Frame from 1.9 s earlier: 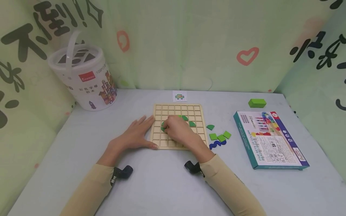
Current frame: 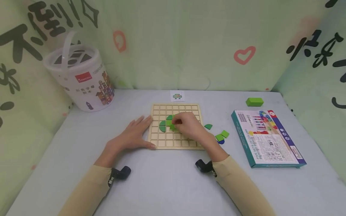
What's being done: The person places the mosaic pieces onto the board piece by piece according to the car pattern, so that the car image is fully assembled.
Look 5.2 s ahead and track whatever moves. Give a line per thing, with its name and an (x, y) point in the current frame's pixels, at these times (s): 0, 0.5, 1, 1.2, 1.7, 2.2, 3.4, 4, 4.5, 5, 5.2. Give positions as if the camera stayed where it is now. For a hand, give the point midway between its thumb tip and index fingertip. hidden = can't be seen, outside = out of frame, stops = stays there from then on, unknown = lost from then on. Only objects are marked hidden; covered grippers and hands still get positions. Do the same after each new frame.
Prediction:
light green square tile: (220, 137) (220, 137) (219, 137) (219, 137) (219, 137) (203, 130) (176, 129) stops
light green square tile: (225, 134) (225, 134) hidden hidden hidden hidden hidden hidden (215, 136) stops
right hand: (179, 125) (174, 128) (203, 130) (217, 132) (221, 137) (207, 128) (210, 129) (220, 133) (217, 134) stops

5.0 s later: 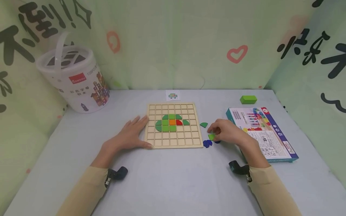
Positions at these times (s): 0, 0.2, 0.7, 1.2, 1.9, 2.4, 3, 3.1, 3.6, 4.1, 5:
light green square tile: (211, 137) (211, 136) (189, 127) (179, 128) stops
dark green quarter-circle tile: (204, 125) (204, 125) hidden hidden (203, 125) (202, 125) (187, 126) stops
right hand: (214, 135) (214, 134) (194, 124) (185, 127) (206, 122) (206, 124) (192, 124) (190, 125) (191, 127) (194, 127) (209, 143)

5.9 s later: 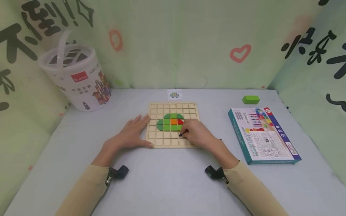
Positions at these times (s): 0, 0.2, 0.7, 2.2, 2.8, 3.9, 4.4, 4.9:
dark blue semicircle tile: hidden hidden hidden hidden hidden hidden (195, 140) (168, 134)
right hand: (186, 134) (186, 137) (187, 136) (190, 131) (185, 132) (215, 142) (197, 138) (175, 134)

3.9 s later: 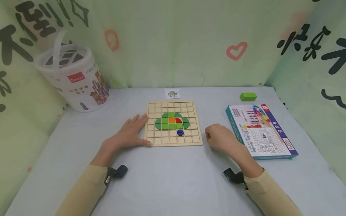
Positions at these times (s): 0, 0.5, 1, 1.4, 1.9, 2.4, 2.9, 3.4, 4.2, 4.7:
dark blue semicircle tile: hidden (193, 138) (166, 133) stops
dark blue semicircle tile: (217, 139) (217, 139) (217, 139) (217, 139) (217, 139) (217, 139) (209, 136) (200, 132) (164, 131) (164, 132)
right hand: (214, 140) (195, 136) (173, 132) (170, 133) (174, 130) (216, 133) (216, 137) (206, 131) (169, 128) (170, 130)

